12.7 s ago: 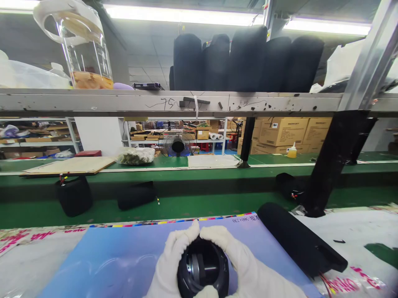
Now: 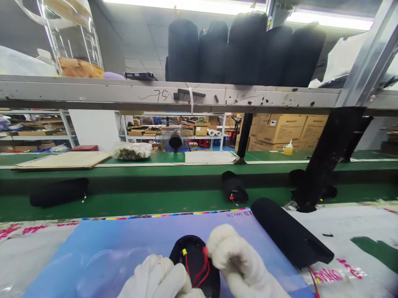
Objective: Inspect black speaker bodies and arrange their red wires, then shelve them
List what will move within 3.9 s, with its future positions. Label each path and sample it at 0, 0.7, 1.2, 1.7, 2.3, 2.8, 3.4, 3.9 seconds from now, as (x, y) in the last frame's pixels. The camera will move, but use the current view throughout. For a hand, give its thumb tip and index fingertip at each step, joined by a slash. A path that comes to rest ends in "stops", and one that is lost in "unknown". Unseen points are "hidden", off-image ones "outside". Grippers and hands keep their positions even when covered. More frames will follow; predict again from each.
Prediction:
black speaker body with red wires: (195, 267) (191, 271) (192, 272) (193, 272) (192, 271) (193, 271) (177, 231) (170, 183)
right hand: (223, 261)/(220, 273) (218, 265)/(214, 265) (197, 266)/(194, 233) (193, 257)/(189, 235) (190, 263)/(188, 238) (206, 244)/(191, 235) (172, 242)/(189, 195) (172, 190)/(178, 176)

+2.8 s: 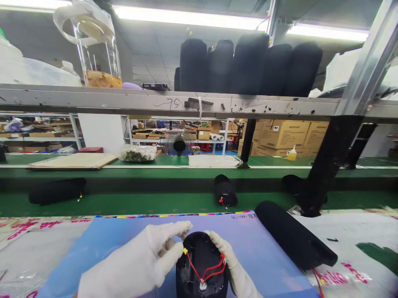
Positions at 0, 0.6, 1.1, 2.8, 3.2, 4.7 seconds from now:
black speaker body with red wires: (201, 267) (183, 229) (172, 184) (135, 185) stops
black speaker body with red wires: (294, 237) (294, 237) (294, 237) (202, 252) (202, 251) (207, 255)
left hand: (183, 248)/(191, 229) (168, 214)/(166, 192) (160, 214)/(162, 182) (192, 235)/(188, 214) (208, 265)/(189, 215) (193, 233)/(199, 219)
right hand: (213, 242)/(197, 235) (182, 238)/(196, 196) (178, 192)/(184, 178) (206, 262)/(204, 227) (208, 237)/(195, 220) (217, 249)/(206, 222)

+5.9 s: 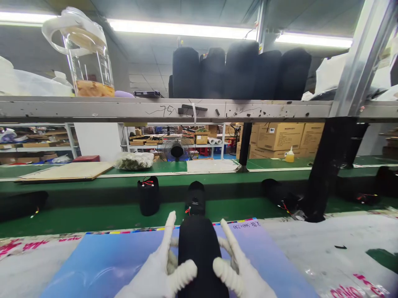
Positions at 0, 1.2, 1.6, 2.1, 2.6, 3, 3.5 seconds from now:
black speaker body with red wires: (200, 257) (191, 278) (191, 278) (191, 278) (191, 278) (200, 257) (208, 270)
left hand: (186, 249)/(176, 211) (119, 246)/(172, 219) unknown
right hand: (217, 265)/(219, 223) (181, 248)/(171, 220) outside/(147, 297) (152, 269)/(162, 274) (245, 285)/(233, 272) (218, 275)/(218, 264) (217, 288)/(214, 253)

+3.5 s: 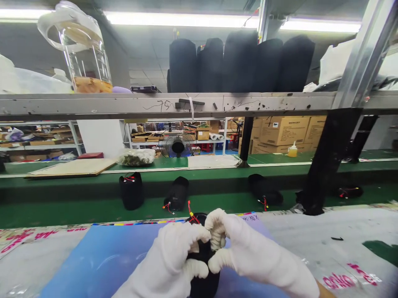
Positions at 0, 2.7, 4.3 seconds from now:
black speaker body with red wires: (202, 255) (186, 267) hidden
left hand: (193, 257)/(207, 245) (177, 288)/(181, 289) (97, 171)/(102, 166)
right hand: (213, 273)/(210, 241) (205, 261)/(202, 280) unknown

